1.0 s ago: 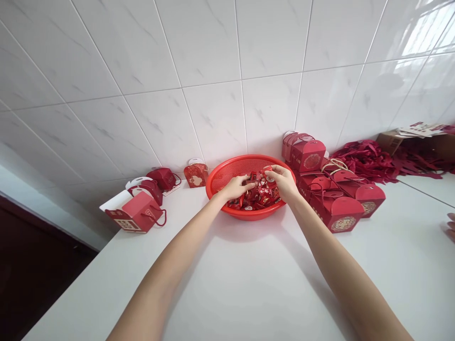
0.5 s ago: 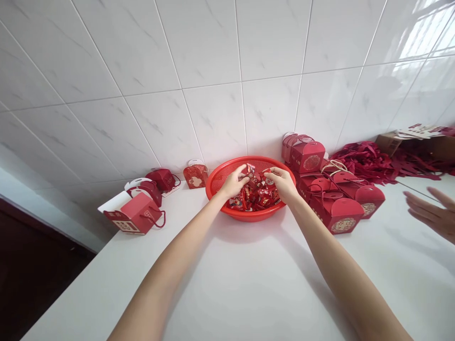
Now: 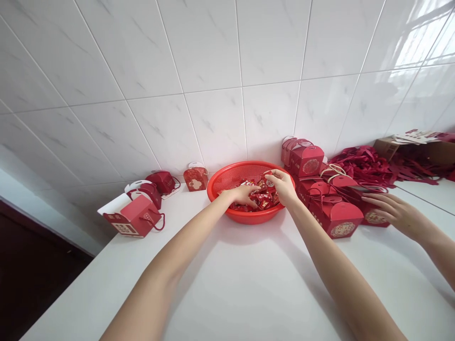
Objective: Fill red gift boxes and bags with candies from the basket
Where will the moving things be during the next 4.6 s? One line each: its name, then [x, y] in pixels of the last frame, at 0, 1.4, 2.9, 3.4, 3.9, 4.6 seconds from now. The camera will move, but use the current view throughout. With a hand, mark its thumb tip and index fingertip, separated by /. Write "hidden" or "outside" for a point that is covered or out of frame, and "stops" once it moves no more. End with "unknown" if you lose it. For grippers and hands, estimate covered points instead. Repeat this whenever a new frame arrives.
handful of red wrapped candies: [269, 178] [268, 178] [269, 179] [269, 181] [269, 177] [260, 184]
left hand: [256, 209]/[263, 190] [258, 204]/[263, 202] [247, 196]/[252, 191] [252, 185]/[255, 183] [258, 174]/[255, 171] [260, 173]/[257, 177]
right hand: [264, 176]/[266, 177] [272, 170]/[275, 171] [271, 171]/[273, 172] [271, 171]/[272, 172] [272, 169]/[277, 172] [260, 188]/[262, 181]

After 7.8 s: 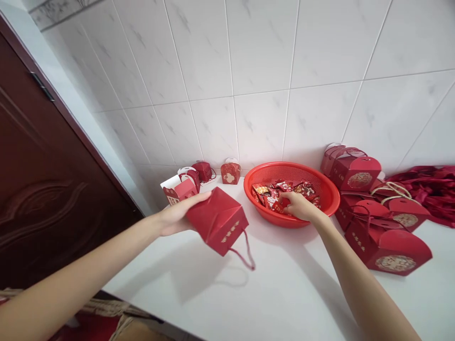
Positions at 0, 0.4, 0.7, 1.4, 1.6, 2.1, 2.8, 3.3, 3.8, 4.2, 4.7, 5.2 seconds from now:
red gift box with cord handles: [218, 221] [256, 234] [261, 272] [283, 279] [281, 278] [282, 278] [287, 264] [261, 273] [255, 277] [249, 280] [262, 257] [273, 266]
handful of red wrapped candies: [283, 202] [286, 196] [286, 196] [285, 199] [284, 189] [279, 201] [296, 225] [263, 259] [271, 252] [279, 229] [277, 238] [270, 230]
left hand: [213, 189]/[217, 201] [256, 225]/[254, 203] [252, 295]/[272, 273] [268, 270]/[280, 271] [279, 254]/[280, 266] [265, 254]/[274, 265] [273, 230]/[281, 229] [259, 243]/[261, 243] unknown
right hand: [288, 209]/[282, 207] [289, 201]/[281, 199] [290, 202]/[281, 199] [290, 201]/[282, 197] [286, 191]/[282, 187] [278, 200]/[276, 190] [299, 225]/[284, 219] [271, 258]/[250, 261] [278, 251]/[260, 247] [279, 231]/[271, 224] [284, 237]/[273, 238] [272, 234]/[265, 237]

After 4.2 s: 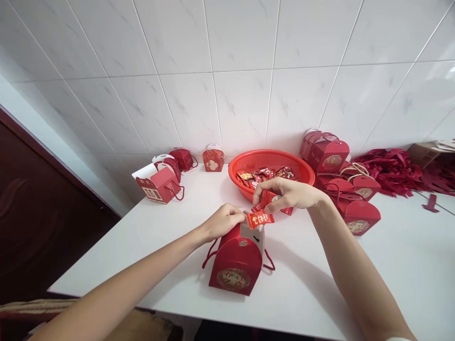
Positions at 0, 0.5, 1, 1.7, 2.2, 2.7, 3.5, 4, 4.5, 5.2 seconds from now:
red gift box with cord handles: [237, 260] [249, 237] [260, 243] [255, 236] [258, 237] [257, 233] [268, 235] [271, 228] stops
handful of red wrapped candies: [264, 209] [263, 218] [256, 211] [258, 228] [258, 226] [259, 234] [259, 234] hidden hidden hidden
left hand: [247, 217]/[235, 225] [243, 217]/[237, 224] [234, 235]/[260, 221] [236, 233]/[257, 207] [237, 234]/[255, 200] [239, 229]/[252, 197] [253, 230]/[258, 205] [252, 195]/[254, 188] [255, 196]/[266, 191] [270, 186]/[267, 189]
right hand: [265, 212]/[257, 206] [269, 217]/[259, 219] [258, 215]/[252, 219] [265, 222]/[258, 227] [260, 223]/[256, 212] [268, 239]/[257, 213] [287, 228]/[284, 216] [289, 191]/[286, 185] [277, 175]/[275, 175] [276, 179]/[271, 177]

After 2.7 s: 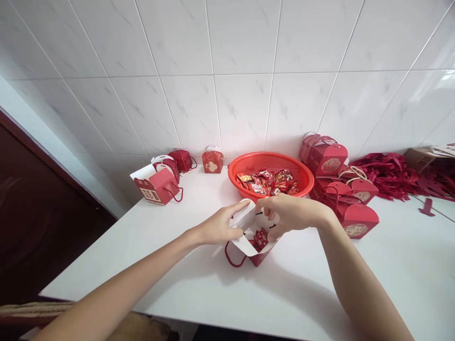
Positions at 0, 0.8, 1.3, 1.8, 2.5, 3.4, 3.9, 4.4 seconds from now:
red gift box with cord handles: [257, 238] [268, 240] [270, 232] stops
left hand: [239, 233]/[252, 201] [253, 234]/[258, 209] [253, 199]/[254, 192] [255, 199]/[266, 195] [270, 189]/[267, 192] [267, 177]/[269, 181] [276, 174]/[278, 176] [261, 222]/[271, 212]
right hand: [268, 244]/[257, 217] [287, 233]/[284, 220] [289, 195]/[286, 189] [277, 179]/[275, 179] [276, 183]/[271, 180] [281, 176]/[280, 178] [283, 204]/[283, 203] [292, 214]/[285, 201]

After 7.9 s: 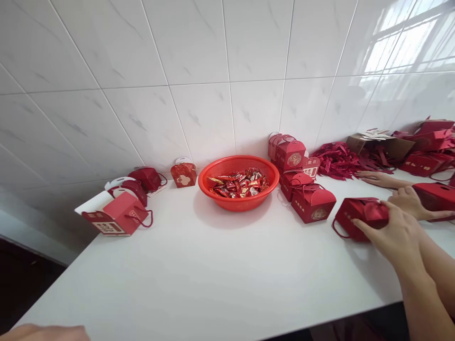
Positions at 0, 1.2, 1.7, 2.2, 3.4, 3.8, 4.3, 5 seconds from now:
red gift box with cord handles: [362, 219] hidden hidden hidden [403, 191] stops
red patterned paper gift bag: hidden hidden hidden [86, 319] [245, 221] [254, 223] stops
right hand: [352, 211]/[372, 199] [309, 178]/[313, 165] [291, 195]/[291, 183] [266, 217]/[261, 202] [265, 206]/[262, 219] [271, 199]/[267, 208] [277, 195]/[269, 198] [273, 197]/[269, 203]

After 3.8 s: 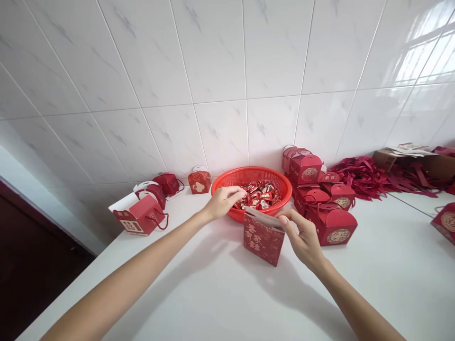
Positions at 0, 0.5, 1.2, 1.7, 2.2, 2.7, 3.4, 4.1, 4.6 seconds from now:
red candy packet with white label: hidden hidden hidden [254, 197] [261, 191] [276, 199] hidden hidden hidden
dark red wrapped candy: hidden hidden hidden hidden [239, 182] [251, 188] [245, 187] [253, 188] [278, 188]
right hand: [281, 215]/[277, 224] [288, 211]/[280, 212] [284, 212]/[280, 218] [281, 213]/[281, 223] [282, 208]/[281, 202] [279, 204]/[280, 201] [257, 195]/[258, 183] [255, 192]/[257, 192] [283, 188]/[285, 189]

